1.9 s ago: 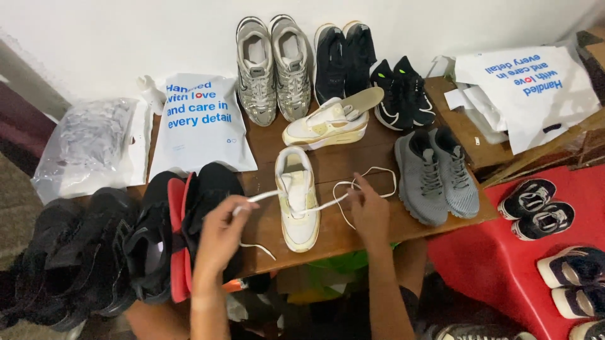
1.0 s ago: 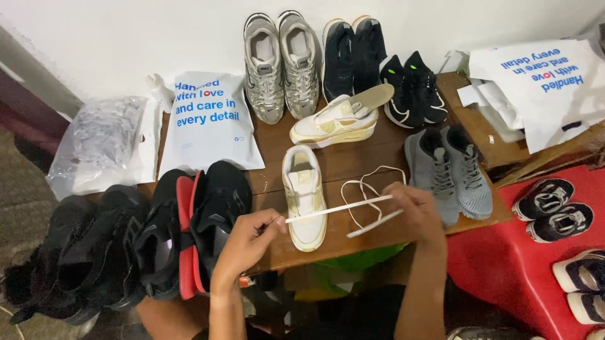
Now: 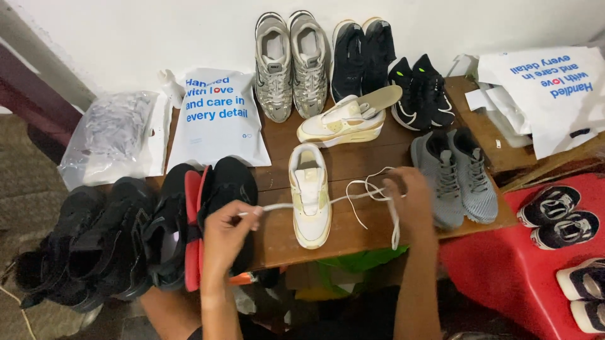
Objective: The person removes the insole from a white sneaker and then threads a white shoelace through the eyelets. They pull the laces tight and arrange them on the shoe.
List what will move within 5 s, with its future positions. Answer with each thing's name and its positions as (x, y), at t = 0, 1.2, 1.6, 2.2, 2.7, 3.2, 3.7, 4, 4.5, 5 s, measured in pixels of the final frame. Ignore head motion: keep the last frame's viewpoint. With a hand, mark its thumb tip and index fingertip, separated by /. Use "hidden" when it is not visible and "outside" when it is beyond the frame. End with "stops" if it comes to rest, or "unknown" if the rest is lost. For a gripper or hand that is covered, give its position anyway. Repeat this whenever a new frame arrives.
white shoelace: (359, 195) (364, 202) (366, 201) (366, 201) (367, 200) (367, 200) (366, 200) (364, 201) (338, 204) (346, 206)
left hand: (260, 209)/(261, 214) (288, 220)/(289, 212) (289, 216)/(286, 213) (295, 216)/(293, 219) (300, 220)/(302, 224) (304, 216)/(300, 219) (305, 218)/(290, 201) (303, 219)/(289, 201) stops
right hand: (385, 181)/(390, 174) (295, 225)/(292, 221) (311, 209)/(307, 206) (306, 211)/(303, 210) (308, 213)/(305, 209) (308, 213)/(303, 210) (308, 211)/(305, 211) (309, 204)/(306, 206) (296, 169)/(298, 172) (289, 138)/(290, 139)

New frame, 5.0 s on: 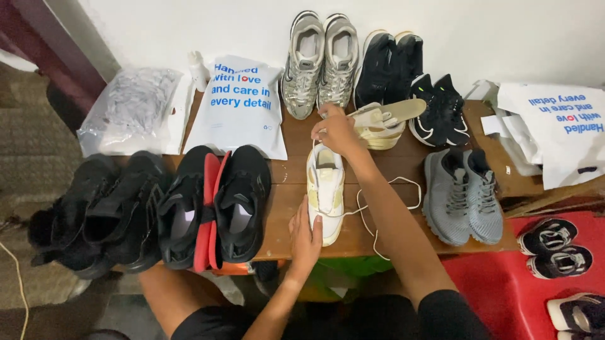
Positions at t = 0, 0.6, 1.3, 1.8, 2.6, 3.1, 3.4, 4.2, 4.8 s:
white shoelace: (359, 210) (370, 205) (389, 207) (387, 206) (386, 202) (367, 202) (372, 199) (367, 196) (352, 198)
left hand: (318, 215)/(306, 195) (315, 219)/(304, 198) (309, 213)/(316, 210) (326, 213)/(330, 213) (334, 220)/(332, 215) (320, 209)/(323, 214) (347, 211)/(347, 215) (350, 207)/(350, 214) (331, 196)/(331, 181)
right hand: (312, 136)/(312, 137) (354, 141)/(351, 131) (332, 214)/(334, 212) (337, 213)/(336, 217) (340, 212)/(341, 213) (366, 201)/(365, 203) (354, 202)/(351, 203) (347, 203)/(348, 204) (358, 197)/(358, 196)

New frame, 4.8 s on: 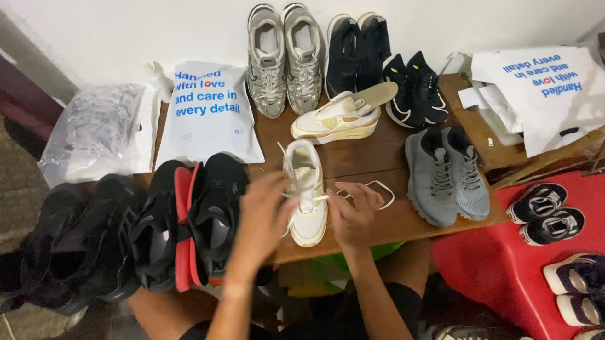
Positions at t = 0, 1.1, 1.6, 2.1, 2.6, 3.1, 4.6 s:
white shoelace: (320, 197) (314, 196) (299, 197) (299, 199) (264, 214) (296, 208) (268, 227)
left hand: (296, 199)/(294, 183) (314, 195)/(315, 203) (282, 194)/(278, 175) (287, 202)/(288, 212) (323, 199)/(319, 199) (298, 205)/(297, 217) (309, 215)/(315, 211)
right hand: (331, 193)/(330, 193) (324, 188)/(323, 191) (337, 181)/(334, 184) (346, 183)/(344, 184) (325, 190)/(323, 192) (343, 191)/(340, 192) (316, 212)/(319, 215)

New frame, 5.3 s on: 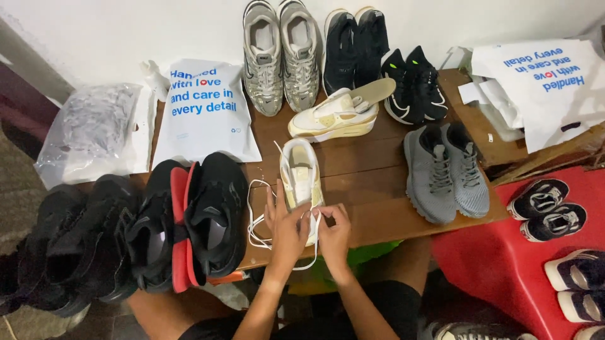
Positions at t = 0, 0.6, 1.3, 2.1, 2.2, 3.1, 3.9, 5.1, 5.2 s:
white shoelace: (265, 227) (264, 228) (264, 230) (264, 222) (263, 220) (279, 220) (291, 201) (298, 196) (298, 194)
left hand: (307, 216)/(312, 210) (319, 213)/(308, 213) (312, 219)/(302, 208) (314, 213)/(304, 218) (313, 213)/(305, 218) (274, 148)/(276, 151) (302, 144)/(299, 142) (293, 186)/(281, 170) (293, 178)/(283, 161)
right hand: (315, 212)/(316, 212) (320, 193)/(312, 191) (300, 202)/(301, 196) (308, 158)/(308, 159) (311, 145)/(309, 147) (331, 144)/(333, 145) (297, 140)/(298, 127) (300, 151)/(302, 147) (302, 153)/(303, 149)

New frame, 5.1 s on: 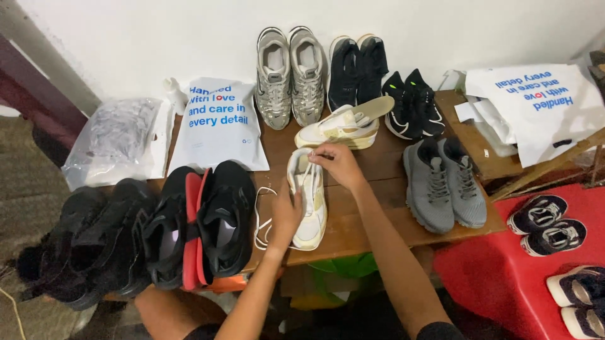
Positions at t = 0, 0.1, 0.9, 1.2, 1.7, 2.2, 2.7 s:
white and cream sneaker: (308, 199) (307, 198) (326, 198) stops
left hand: (300, 191)/(289, 177) (300, 183)/(291, 168) (317, 227)/(295, 187) (297, 229)/(296, 194) (298, 217)/(297, 195) (303, 217)/(296, 196) (300, 217)/(292, 197)
right hand: (307, 159)/(309, 155) (309, 160)/(310, 157) (345, 161)/(347, 164) (344, 163)/(346, 168) (344, 161)/(346, 167) (355, 161)/(357, 164) (360, 159)/(361, 163)

